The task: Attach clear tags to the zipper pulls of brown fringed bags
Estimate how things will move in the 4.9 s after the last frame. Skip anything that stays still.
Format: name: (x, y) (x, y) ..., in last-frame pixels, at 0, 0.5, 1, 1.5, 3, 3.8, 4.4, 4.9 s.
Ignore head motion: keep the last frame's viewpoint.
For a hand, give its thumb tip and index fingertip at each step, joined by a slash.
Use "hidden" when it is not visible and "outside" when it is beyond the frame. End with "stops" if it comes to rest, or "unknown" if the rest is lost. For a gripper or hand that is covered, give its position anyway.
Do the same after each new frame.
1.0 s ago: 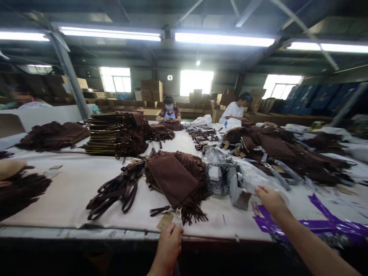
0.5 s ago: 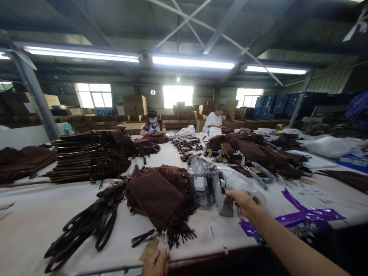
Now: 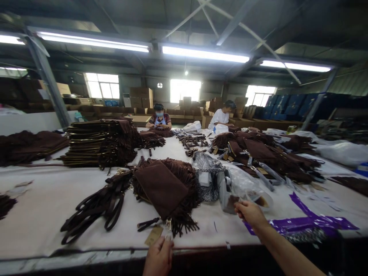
plastic-wrapped wrist strap: (167, 238) (166, 242) (164, 241) (163, 239) (165, 239) (167, 241) outside outside
right hand: (236, 203)/(237, 209) (201, 233)/(206, 244) (168, 238)/(175, 245) (170, 236)/(175, 242) (170, 237)/(174, 246) (177, 241)/(173, 232) (175, 242)/(173, 231) (174, 244)/(171, 234)

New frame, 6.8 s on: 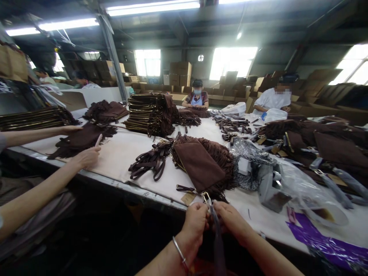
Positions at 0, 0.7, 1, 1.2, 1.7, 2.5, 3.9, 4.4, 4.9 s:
plastic-wrapped wrist strap: (217, 234) (212, 238) (211, 237) (219, 240) (220, 239) (211, 217) (214, 242) (210, 240) (221, 243)
left hand: (210, 204)/(207, 211) (205, 206)/(207, 212) (204, 206)/(205, 210) (204, 208)/(207, 213) (207, 205)/(208, 210) (210, 212)/(216, 214) (215, 200)/(209, 206) (214, 200)/(207, 208) (209, 195)/(207, 205)
right hand: (212, 202)/(211, 212) (210, 197)/(209, 202) (210, 197)/(209, 202) (210, 197)/(209, 202) (209, 218)/(208, 219) (219, 221)/(211, 219) (210, 221)/(204, 217) (206, 232)/(204, 223) (215, 227)/(210, 230)

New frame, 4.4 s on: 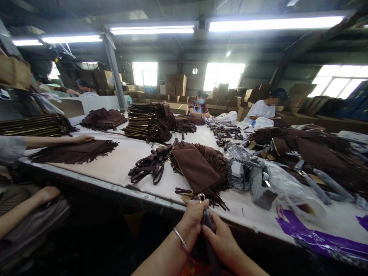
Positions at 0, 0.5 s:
plastic-wrapped wrist strap: (209, 234) (218, 236)
right hand: (205, 227)/(202, 220) (212, 221)/(209, 226)

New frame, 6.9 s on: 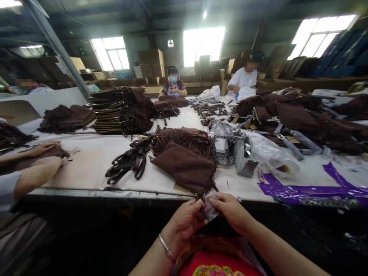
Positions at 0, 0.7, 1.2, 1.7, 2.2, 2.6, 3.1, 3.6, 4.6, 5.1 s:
small clear plastic sleeve: (211, 207) (215, 209) (209, 209) (212, 220) (210, 222) (210, 223) (207, 223) (205, 224) (196, 216) (195, 202)
left hand: (203, 201)/(206, 202) (202, 202)/(207, 203) (207, 204)/(203, 211) (199, 195)/(201, 202) (203, 195)/(204, 201) (202, 196)/(204, 202) (201, 197)/(203, 204) (202, 198)/(203, 205) (196, 201)/(196, 209) (197, 197)/(195, 206)
right hand: (209, 200)/(206, 202) (210, 193)/(219, 202) (208, 200)/(210, 206) (209, 216)/(213, 223) (209, 223)/(212, 230) (209, 224)/(211, 230) (203, 219)/(207, 228) (204, 223)/(208, 230) (196, 209)/(200, 219) (204, 201)/(196, 196)

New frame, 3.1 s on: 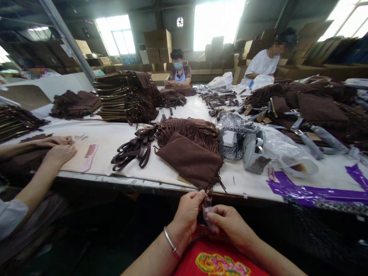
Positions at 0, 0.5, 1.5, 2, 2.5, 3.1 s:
small clear plastic sleeve: (209, 217) (208, 218) (199, 208) (198, 194) (195, 195) (194, 194)
left hand: (205, 190)/(207, 197) (206, 192)/(207, 198) (199, 194)/(199, 201) (201, 190)/(198, 198) (197, 193)/(196, 202) (194, 193)/(197, 203)
right hand: (206, 213)/(210, 221) (207, 216)/(210, 223) (199, 202)/(202, 212) (208, 195)/(199, 189) (200, 191)/(200, 196) (196, 194)/(198, 196)

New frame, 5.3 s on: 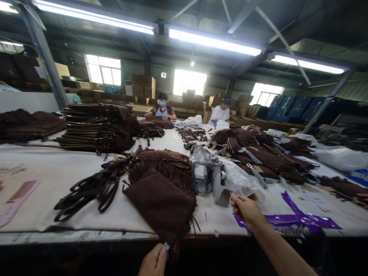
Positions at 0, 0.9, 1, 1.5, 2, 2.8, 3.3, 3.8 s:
brown fringed bag: hidden (163, 204) (161, 203) (160, 204) (160, 205) (161, 205) (160, 208) (159, 211)
small clear plastic sleeve: hidden (164, 255) (163, 256) (161, 258) (160, 258) (163, 259) (163, 264) (164, 264)
right hand: (231, 195)/(232, 200) (163, 251)/(165, 266) (163, 251)/(166, 266) (162, 260)/(157, 243) (165, 259)/(162, 237) (168, 262)/(167, 238) (167, 264)/(166, 241) (169, 269)/outside

